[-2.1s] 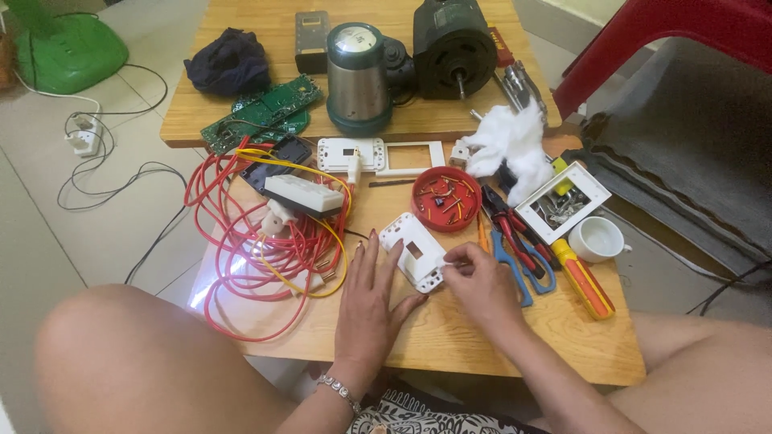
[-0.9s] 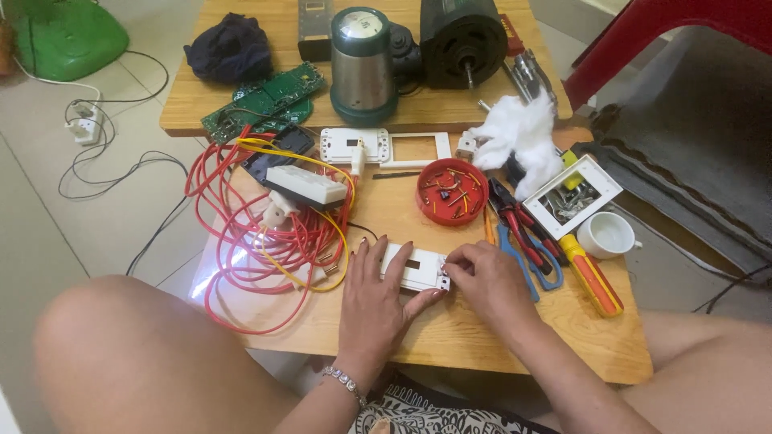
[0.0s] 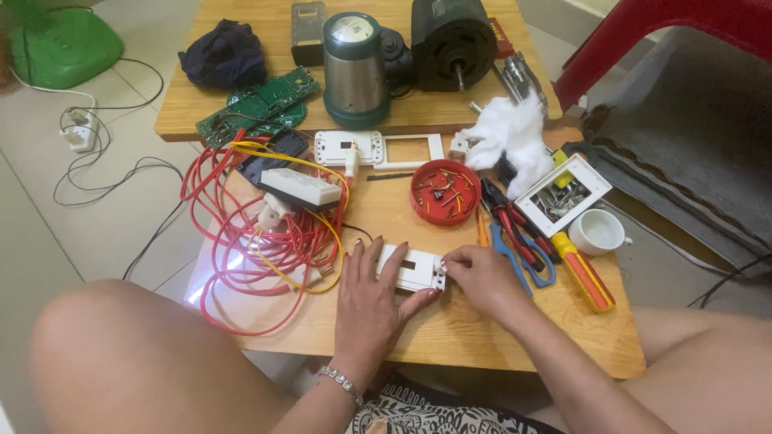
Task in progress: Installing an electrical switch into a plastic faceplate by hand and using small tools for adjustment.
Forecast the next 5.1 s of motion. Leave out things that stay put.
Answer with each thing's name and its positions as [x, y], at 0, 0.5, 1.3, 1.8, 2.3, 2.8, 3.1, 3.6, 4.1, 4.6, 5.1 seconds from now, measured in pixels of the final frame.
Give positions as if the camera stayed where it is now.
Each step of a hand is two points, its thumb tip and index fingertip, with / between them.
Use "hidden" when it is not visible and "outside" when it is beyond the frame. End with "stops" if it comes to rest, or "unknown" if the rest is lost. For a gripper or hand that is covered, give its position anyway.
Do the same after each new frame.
right hand: [451, 266]/[447, 268] [449, 268]/[449, 274] [445, 276]/[445, 281] [445, 277]/[445, 278] [444, 275]/[446, 280] [443, 278]/[445, 285] [442, 277]/[445, 279] [440, 278]/[445, 285] [444, 281]/[443, 279] [440, 277]/[441, 278] [439, 277]/[443, 283]

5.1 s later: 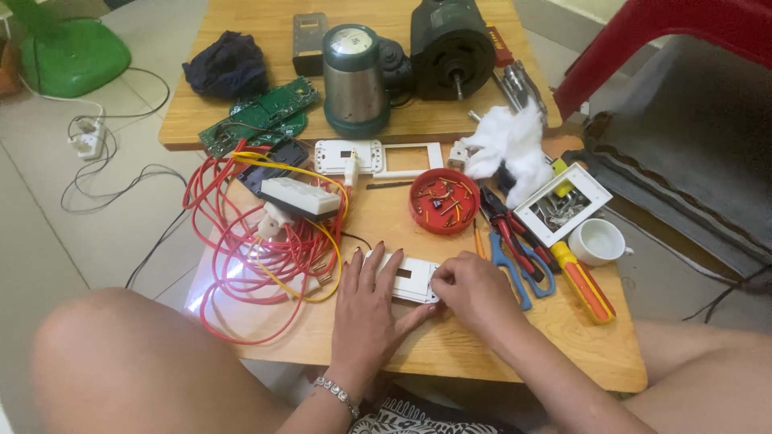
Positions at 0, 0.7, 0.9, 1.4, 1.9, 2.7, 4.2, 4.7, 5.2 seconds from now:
small cotton swab: hidden hidden hidden [435, 289] [450, 265] [446, 265] [436, 244] [439, 237] [443, 238]
left hand: [434, 307]/[397, 253] [434, 308]/[399, 253] [435, 308]/[401, 253] [434, 301]/[400, 251] [432, 300]/[395, 243] [429, 291]/[404, 244] stops
right hand: [437, 284]/[441, 290] [442, 290]/[444, 291] [441, 290]/[445, 294] [440, 278]/[443, 286] [448, 273]/[450, 269] [449, 270]/[449, 263] [441, 250]/[441, 244] [440, 243]/[444, 238] [446, 244]/[449, 240]

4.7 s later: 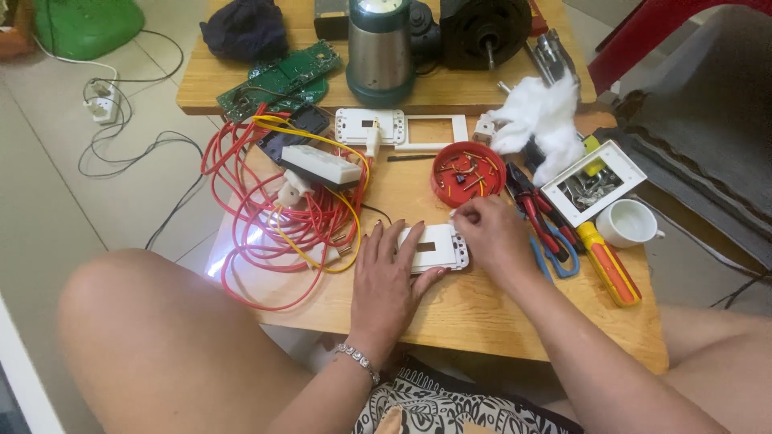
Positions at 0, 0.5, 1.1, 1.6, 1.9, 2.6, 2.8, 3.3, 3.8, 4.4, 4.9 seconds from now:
small cotton swab: [454, 216] [458, 217] [464, 229] [462, 232] [466, 250] [460, 256] [459, 245] [462, 238] hidden hidden [484, 215]
right hand: [455, 222]/[459, 218] [461, 223]/[464, 220] [468, 232]/[469, 231] [468, 234]/[467, 234] [471, 251]/[472, 253] [465, 260]/[462, 254] [465, 251]/[463, 244] [466, 243]/[467, 237] [460, 254]/[461, 255] [436, 268]/[434, 265] [488, 222]/[490, 217]

